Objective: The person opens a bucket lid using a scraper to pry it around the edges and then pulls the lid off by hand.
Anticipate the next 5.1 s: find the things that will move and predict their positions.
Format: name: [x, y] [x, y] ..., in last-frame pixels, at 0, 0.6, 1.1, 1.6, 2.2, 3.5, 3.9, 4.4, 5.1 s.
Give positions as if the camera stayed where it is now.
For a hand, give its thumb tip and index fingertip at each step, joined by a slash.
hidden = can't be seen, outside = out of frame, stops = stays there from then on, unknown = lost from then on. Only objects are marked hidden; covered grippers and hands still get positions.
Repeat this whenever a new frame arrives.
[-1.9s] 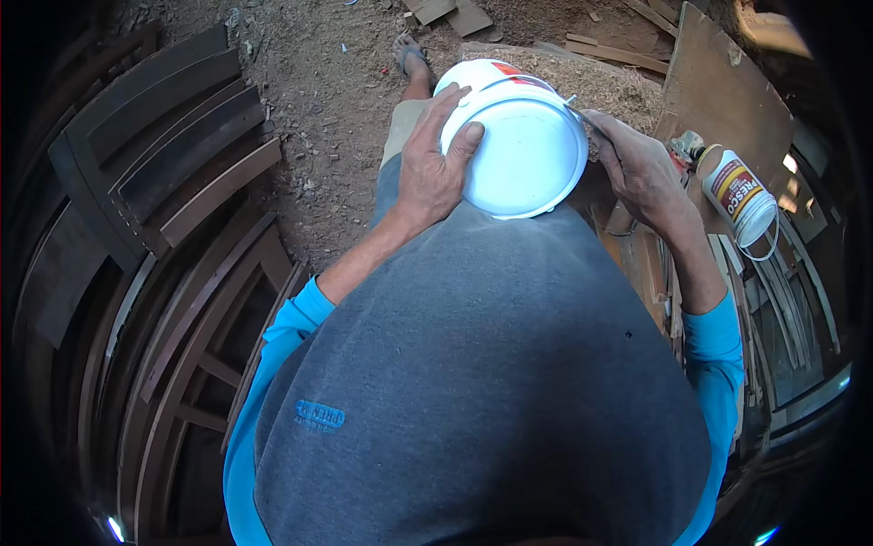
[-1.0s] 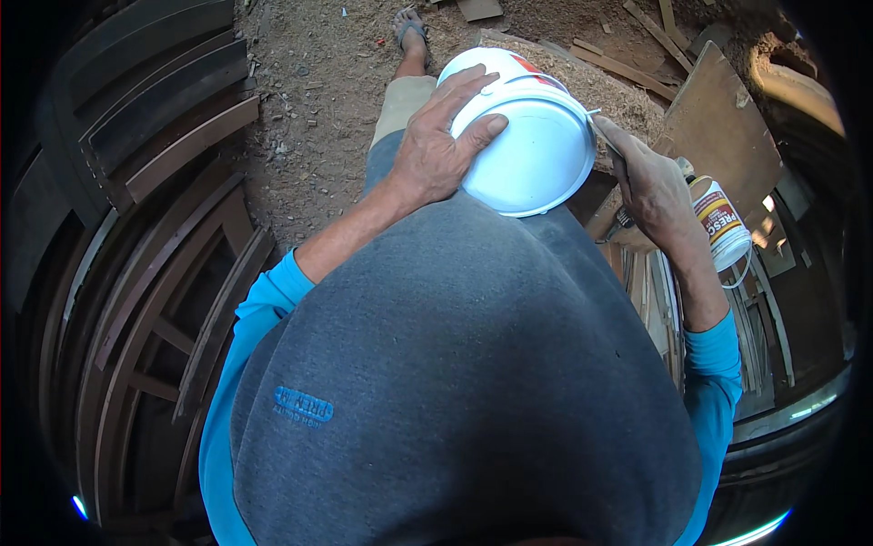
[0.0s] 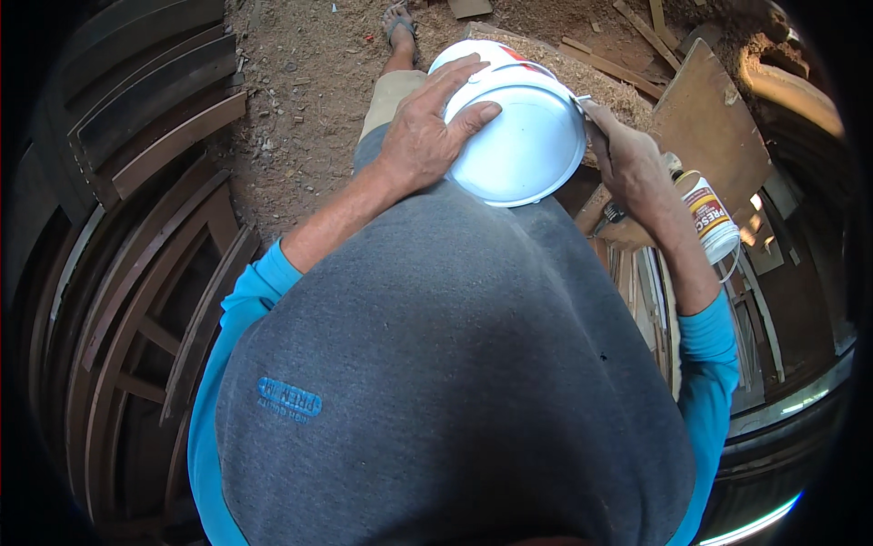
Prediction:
white plastic bucket with lid: [510, 127] [520, 125] [518, 126] [519, 128] [519, 132] [520, 133] [510, 143] [519, 130] [531, 132]
metal scraper: [588, 117] [601, 129] [599, 118] [601, 118] [602, 109] [675, 119] [620, 166] [586, 134] [594, 132]
left hand: [497, 113]/[484, 71] [526, 83]/[521, 61] [519, 81]/[516, 63] [507, 105]/[494, 68] [512, 106]/[499, 65] [512, 103]/[499, 58] [585, 120]/[571, 94] [598, 46]/[571, 60] [607, 48]/[576, 66]
right hand: [594, 132]/[586, 108] [602, 144]/[597, 124] [601, 132]/[596, 116] [603, 132]/[598, 118] [601, 123]/[606, 126] [658, 120]/[656, 102] [586, 138]/[596, 140] [571, 128]/[580, 132] [583, 117]/[576, 131]

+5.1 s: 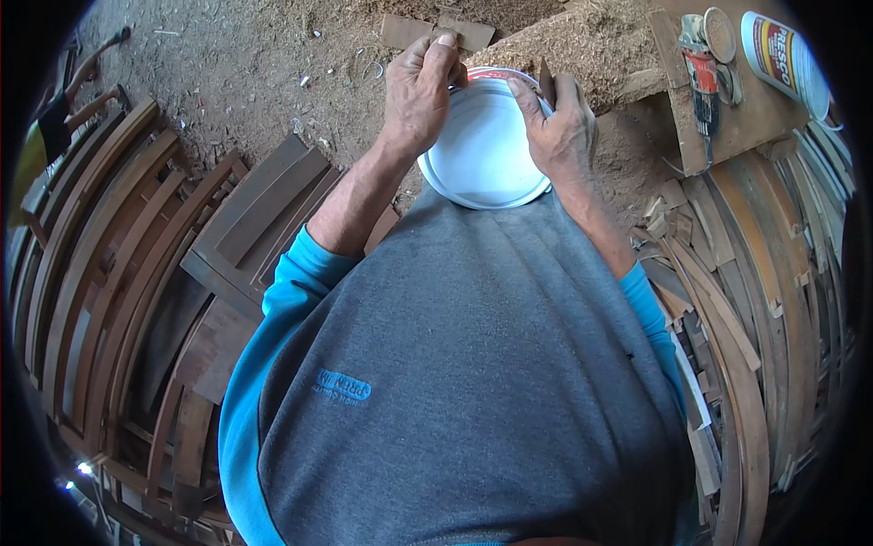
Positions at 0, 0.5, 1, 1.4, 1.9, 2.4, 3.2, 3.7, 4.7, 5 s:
metal scraper: [547, 85] [543, 84] [539, 81] [547, 84] [583, 141] [541, 94] [507, 63] [541, 78] [569, 111] [561, 105]
left hand: [450, 37]/[456, 71] [466, 46]/[466, 76] [445, 41]/[451, 70] [407, 126]/[349, 90] [441, 95]/[438, 83] [431, 105]/[430, 89] [430, 93]/[430, 83] [438, 90]/[438, 78] [443, 100]/[442, 88] [444, 106]/[429, 100]
right hand: [510, 90]/[544, 95] [507, 89]/[542, 92] [505, 87]/[540, 93] [512, 91]/[541, 91] [556, 150]/[565, 147] [569, 112]/[554, 87] [545, 78]/[526, 56] [579, 104]/[561, 80] [577, 132]/[571, 116] [580, 133]/[581, 120]

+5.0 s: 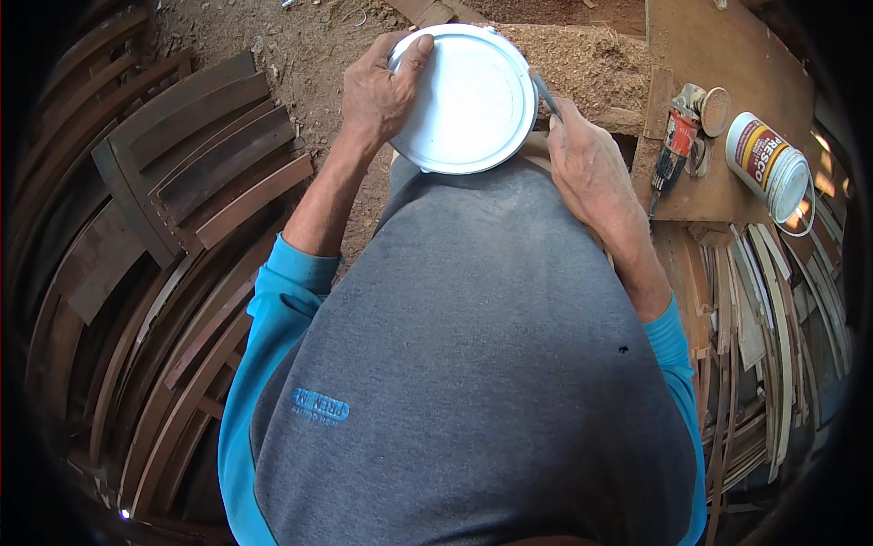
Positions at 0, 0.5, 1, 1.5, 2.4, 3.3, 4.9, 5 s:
metal scraper: [547, 96] [547, 102] [550, 76] [548, 77] [538, 55] [548, 69] [533, 49] [533, 46]
left hand: [431, 45]/[413, 41] [441, 52]/[431, 44] [442, 58]/[435, 42] [445, 59]/[437, 45] [445, 84]/[413, 52] [457, 62]/[445, 28] [439, 69]/[408, 49] [432, 69]/[404, 53]
right hand: [555, 128]/[559, 118] [561, 125]/[558, 100] [560, 94]/[547, 69] [563, 95]/[545, 66] [551, 69]/[536, 53] [547, 82]/[545, 76] [542, 65]/[546, 68] [541, 66]/[545, 69]

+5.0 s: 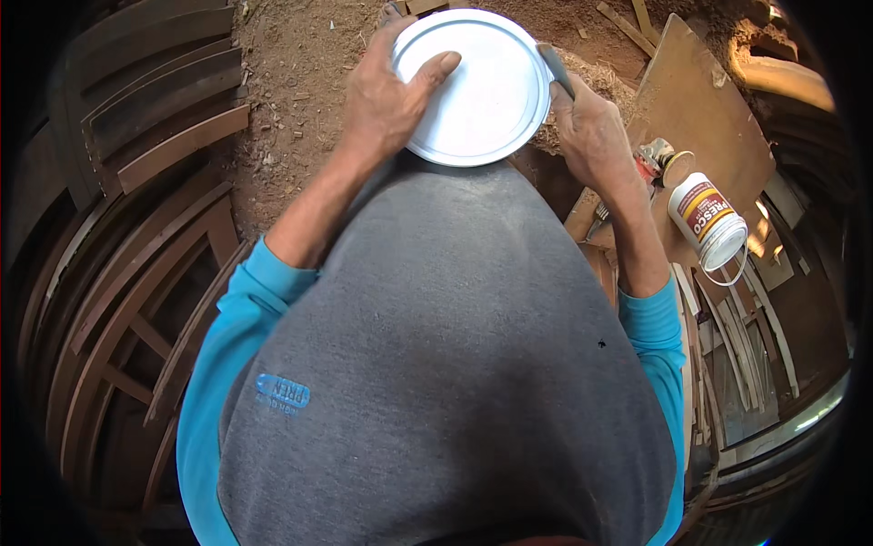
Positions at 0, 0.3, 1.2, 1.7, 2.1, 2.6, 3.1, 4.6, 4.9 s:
white plastic bucket with lid: [472, 89] [469, 83] [468, 82] [470, 71] [471, 66] [473, 65] [472, 66] [471, 67] [466, 62]
metal scraper: [557, 70] [562, 99] [564, 89] [559, 101] [557, 101] [554, 107] [551, 108] [590, 97] [580, 92]
long white plastic seal strip: hidden hidden hidden hidden [539, 113] [537, 114] [532, 117] [542, 132] [536, 132]
left hand: [461, 58]/[424, 29] [470, 22]/[456, 9] [488, 9]/outside [412, 10]/[408, 1] [428, 8]/outside [431, 13]/outside [428, 16]/outside [501, 31]/outside [495, 36]/outside
right hand: [559, 90]/[556, 93] [557, 115]/[552, 120] [562, 100]/[557, 104] [557, 114]/[550, 112] [554, 123]/[551, 97] [544, 128]/[545, 102] [547, 127]/[540, 115] [560, 103]/[556, 105] [549, 98]/[546, 114]

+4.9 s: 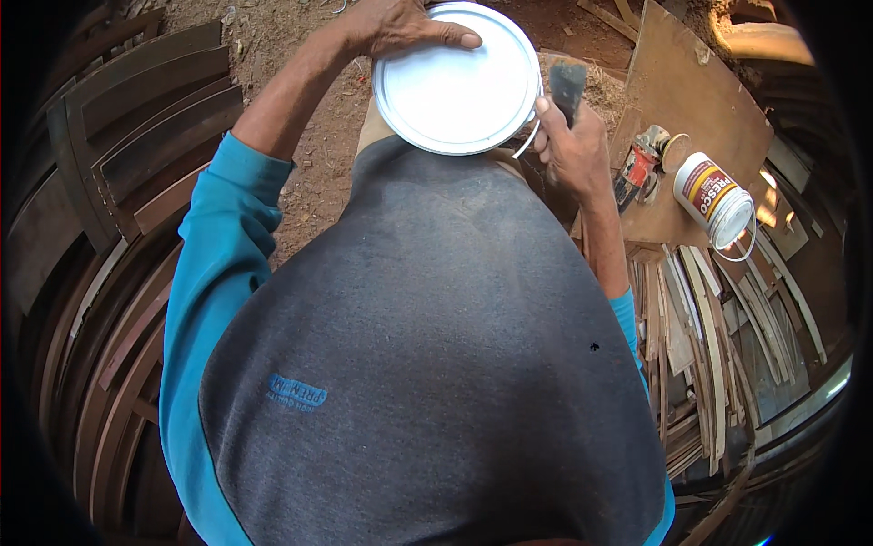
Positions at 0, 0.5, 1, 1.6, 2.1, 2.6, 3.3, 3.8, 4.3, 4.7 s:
white plastic bucket with lid: [457, 79] [462, 112] [470, 119] [466, 125] [471, 115] [473, 115] [469, 110] [472, 126] [448, 110] [447, 101]
metal scraper: [566, 93] [555, 147] [573, 157] [580, 175] [607, 194] [644, 202] [654, 231] [662, 276] [708, 257] [601, 125]
long white plastic seal strip: [531, 136] [526, 194] [534, 156] [536, 161] [553, 168] [576, 162] [582, 167] [590, 203] [627, 182] [595, 89]
left hand: [478, 51]/[466, 13] [514, 94]/[512, 52] [520, 69]/[486, 47] [521, 84]/[498, 58] [509, 96]/[489, 41] [519, 114]/[506, 55] [502, 102]/[464, 39] [505, 127]/[496, 53] [531, 152]/[546, 103] [547, 141]/[542, 129]
right hand: [538, 103]/[538, 119] [531, 161]/[519, 168] [543, 166]/[527, 174] [560, 179]/[540, 183] [584, 200]/[566, 205] [623, 213]/[607, 215] [638, 242]/[618, 243] [641, 290]/[620, 296] [690, 259]/[663, 238] [595, 122]/[598, 115]

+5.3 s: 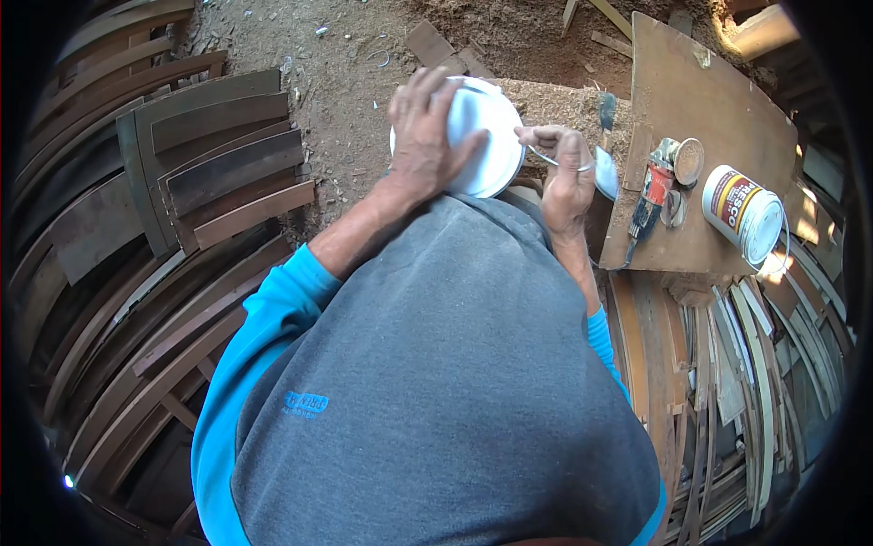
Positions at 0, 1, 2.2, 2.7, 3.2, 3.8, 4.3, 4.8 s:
metal scraper: [606, 116] [606, 116] [623, 126] [548, 151] [520, 145] [518, 127] [518, 109] [516, 115]
long white plastic seal strip: [557, 161] [524, 97] hidden [524, 81] stops
left hand: [487, 134]/[467, 85] [500, 126]/[478, 78] [455, 126]/[429, 80] [457, 131]/[430, 83] [463, 125]/[437, 79] [468, 138]/[454, 89] [469, 138]/[454, 89] [475, 137]/[456, 88]
right hand: [547, 138]/[535, 124] [561, 130]/[556, 155] [609, 144]/[621, 137] [560, 173]/[555, 153] [541, 185]/[539, 140] [540, 160]/[530, 122] [539, 123]/[517, 98] [543, 140]/[530, 113]

